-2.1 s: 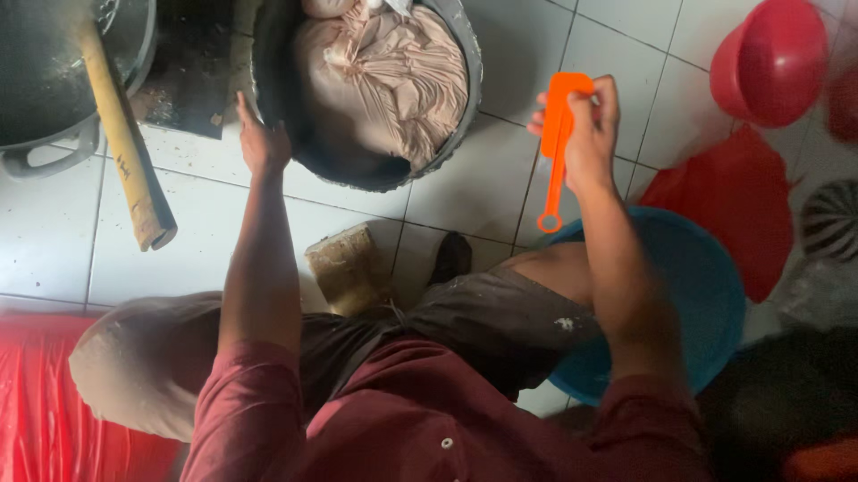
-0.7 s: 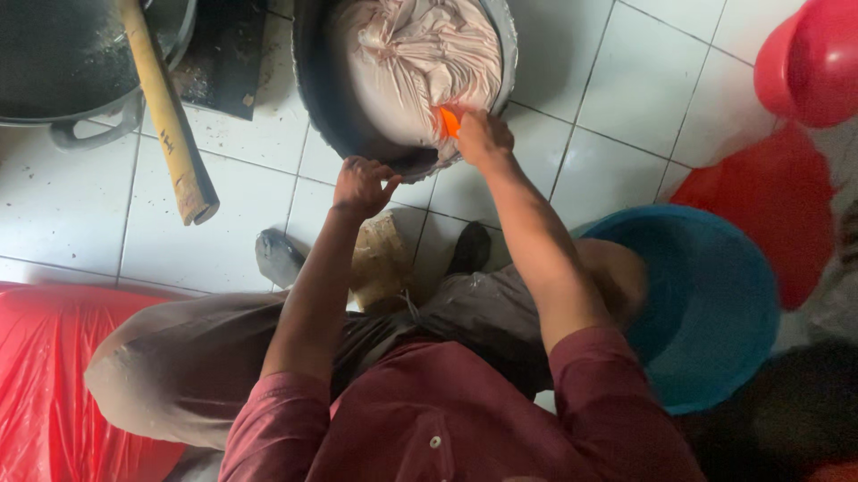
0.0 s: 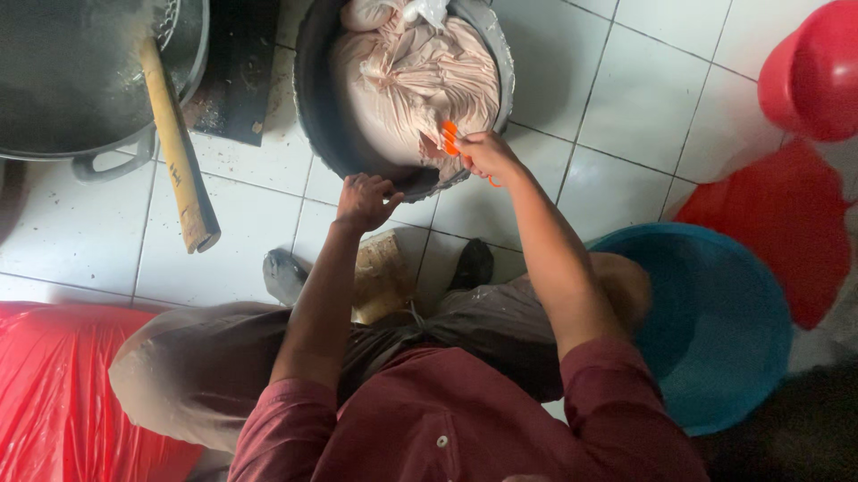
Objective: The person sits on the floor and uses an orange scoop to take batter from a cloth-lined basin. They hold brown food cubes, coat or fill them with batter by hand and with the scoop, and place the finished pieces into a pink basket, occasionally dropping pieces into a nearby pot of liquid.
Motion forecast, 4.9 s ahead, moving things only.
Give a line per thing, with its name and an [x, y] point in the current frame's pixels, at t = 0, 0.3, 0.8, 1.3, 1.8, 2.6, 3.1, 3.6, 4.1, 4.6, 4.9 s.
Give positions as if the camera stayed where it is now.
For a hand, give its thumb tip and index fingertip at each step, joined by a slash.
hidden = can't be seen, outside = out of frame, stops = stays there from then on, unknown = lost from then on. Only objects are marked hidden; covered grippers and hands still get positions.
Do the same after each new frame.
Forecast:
orange plastic spatula scoop: [452, 139] [465, 119] [448, 136] [428, 140] [450, 122] [441, 109] [425, 94] [431, 101] [425, 104] [432, 105] [434, 107]
left hand: [403, 196]/[392, 198] [406, 192]/[394, 192] [405, 194]/[392, 195] [406, 197]/[392, 197] [406, 196]/[391, 194] [450, 161]/[461, 164] [434, 153]/[446, 153] [436, 153]/[446, 155] [431, 156]/[440, 158] [434, 158]/[445, 161] [438, 160]/[449, 165]
right hand: [453, 139]/[458, 157] [472, 125]/[470, 135] [454, 147]/[457, 142] [433, 140]/[431, 137] [452, 115]/[449, 122] [448, 120]/[438, 117] [544, 75]/[534, 66] [850, 102]/outside outside [561, 80]/[553, 70] [467, 140]/[457, 128]

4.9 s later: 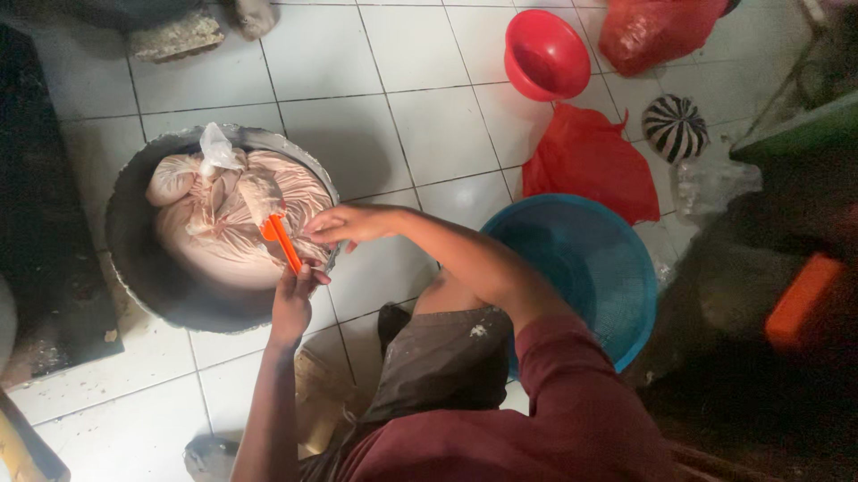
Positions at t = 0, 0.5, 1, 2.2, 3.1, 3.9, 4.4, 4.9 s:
orange plastic spatula scoop: [275, 226] [281, 226] [285, 227] [233, 251] [324, 228] [361, 186] [293, 229] [195, 308]
pink basket of fried tofu cubes: hidden hidden hidden [345, 59] [414, 252] [403, 261] [204, 395] [136, 425]
left hand: [304, 265]/[318, 262] [313, 264]/[325, 261] [316, 266]/[329, 263] [265, 271]/[276, 272] [350, 271]/[358, 269] [382, 253]/[380, 226] [334, 301]/[340, 289] [246, 344]/[257, 336]
right hand: [312, 238]/[303, 232] [293, 251]/[299, 261] [297, 251]/[307, 261] [337, 99]/[328, 82] [452, 326]/[423, 319] [430, 309]/[430, 293] [321, 411]/[310, 416] [227, 346]/[186, 382]

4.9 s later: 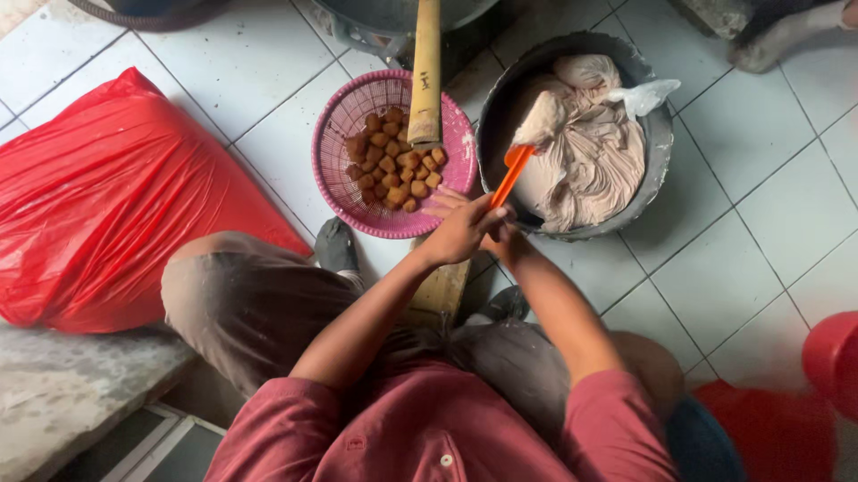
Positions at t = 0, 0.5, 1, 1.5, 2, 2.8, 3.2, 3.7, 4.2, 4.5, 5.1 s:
orange plastic spatula scoop: [520, 154] [511, 160] [540, 140] [579, 145] [620, 163] [673, 322] [829, 324] [580, 180] [523, 222] [527, 210] [480, 154]
wire skimmer with bamboo handle: [428, 33] [428, 33] [429, 26] [358, 10] outside [656, 301] [589, 451] [562, 429] [708, 268] stops
blue plastic colander basin: [700, 442] [700, 442] [700, 442] [700, 442] [700, 442] [700, 442] [700, 442] [700, 442] [700, 442] [700, 442] [607, 479]
left hand: [503, 211]/[507, 216] [453, 188]/[478, 202] [447, 88]/[454, 95] [372, 108]/[352, 99] [360, 139]/[356, 139] [605, 343]/[599, 337] [516, 481]/[509, 473] [528, 472]/[555, 450] [496, 236]/[522, 234] [509, 235]/[517, 219] [463, 188]/[465, 168]
right hand: [491, 195]/[446, 176] [505, 182]/[492, 188] [539, 164]/[527, 166] [572, 171]/[557, 174] [606, 190]/[591, 178] [738, 298]/[730, 280] [803, 362]/[759, 319] [573, 217]/[550, 210] [515, 249]/[517, 243] [516, 268]/[543, 253] outside

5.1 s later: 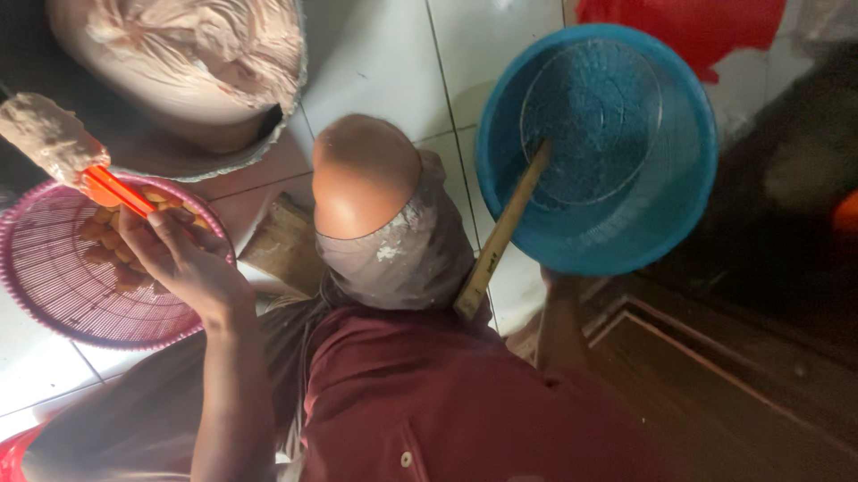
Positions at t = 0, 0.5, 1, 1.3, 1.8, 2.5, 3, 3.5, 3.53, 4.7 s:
orange plastic spatula scoop: [102, 182] [69, 220] [147, 183] [131, 45] [137, 31] [113, 23] [116, 24] [154, 86] [152, 86] [107, 115]
blue plastic colander basin: [597, 150] outside outside stops
brown fried tofu cube: hidden hidden hidden hidden hidden [117, 143] [136, 115] [75, 130] [73, 129] [13, 175]
left hand: [149, 219]/[126, 202] [125, 245]/[107, 226] [183, 199]/[179, 187] [180, 82]/[177, 68] [203, 133]/[204, 131] [121, 147]/[104, 156] [123, 116]/[142, 113] [63, 124]/[92, 126] [67, 123]/[91, 121] [58, 167]/outside
right hand: [573, 228]/[561, 228] [570, 65]/[548, 43] [405, 33]/[393, 42] [206, 60]/[196, 61] [152, 42]/[156, 48] [163, 97]/[155, 75] [143, 87]/[157, 76] [157, 70]/[186, 103] [153, 71]/[183, 98] [141, 114]/[126, 84]

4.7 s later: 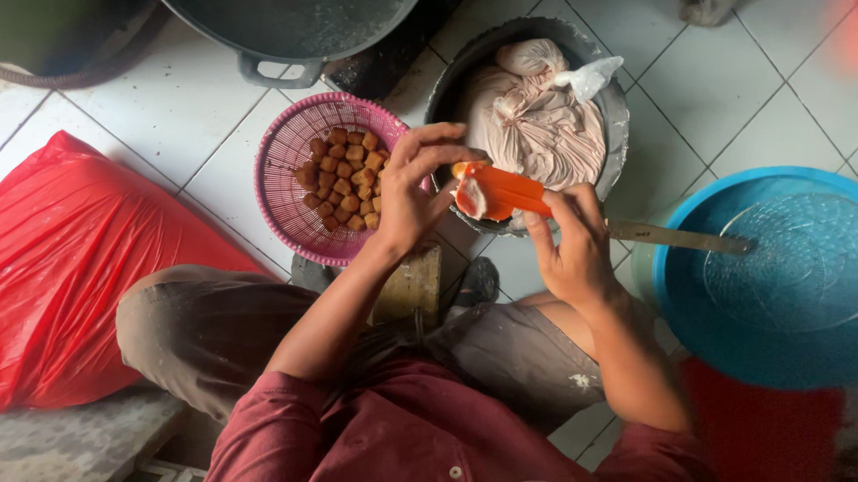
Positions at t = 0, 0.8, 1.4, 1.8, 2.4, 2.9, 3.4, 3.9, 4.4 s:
orange plastic spatula scoop: [516, 194] [579, 183] [590, 180] [586, 184] [589, 184] [547, 197] [553, 176] [553, 182] [532, 194]
brown fried tofu cube: [464, 171] hidden hidden hidden [360, 33] stops
brown fried tofu cube: hidden hidden [372, 167] [391, 152] [535, 219] [504, 173] [523, 182] [496, 177] [446, 141]
left hand: [464, 179]/[466, 156] [338, 51]/[338, 45] [368, 192]/[377, 162] [394, 149]/[393, 153] [526, 213]/[529, 233] [493, 177]/[497, 186] [488, 201]/[513, 168] [503, 195]/[494, 164] [445, 151]/[443, 122]
right hand: [534, 216]/[544, 199] [597, 193]/[554, 212] [608, 192]/[565, 211] [576, 206]/[555, 216] [559, 208]/[554, 207] [570, 200]/[528, 224] [562, 198]/[550, 192] [554, 204]/[569, 189] [542, 212]/[554, 197]

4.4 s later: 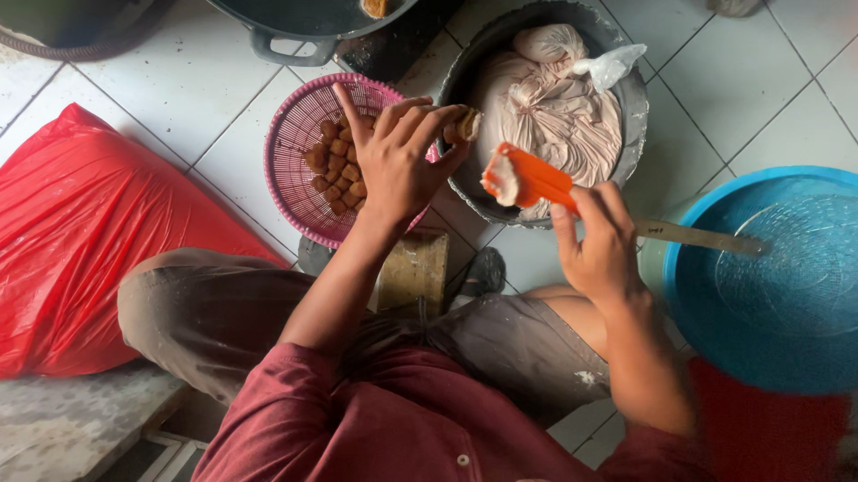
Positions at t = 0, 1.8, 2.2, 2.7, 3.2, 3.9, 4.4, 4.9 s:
orange plastic spatula scoop: [547, 185] [687, 144] [673, 138] [641, 134] [610, 127] [613, 135] [603, 148] [557, 160]
brown fried tofu cube: [463, 126] hidden outside stops
brown fried tofu cube: hidden hidden hidden hidden [537, 171] [550, 176] [555, 192] [525, 148]
left hand: [461, 137]/[459, 106] [616, 81]/[644, 26] [338, 140]/[332, 94] [335, 153]/[328, 131] [539, 172]/[536, 161] [533, 174]/[544, 165] [535, 192]/[533, 186] [532, 154]/[518, 137]
right hand: [557, 203]/[570, 189] [713, 148]/[669, 161] [678, 151]/[641, 159] [623, 156]/[609, 161] [558, 164]/[566, 163] [553, 188]/[567, 171] [559, 191]/[564, 173] [573, 183]/[543, 185]

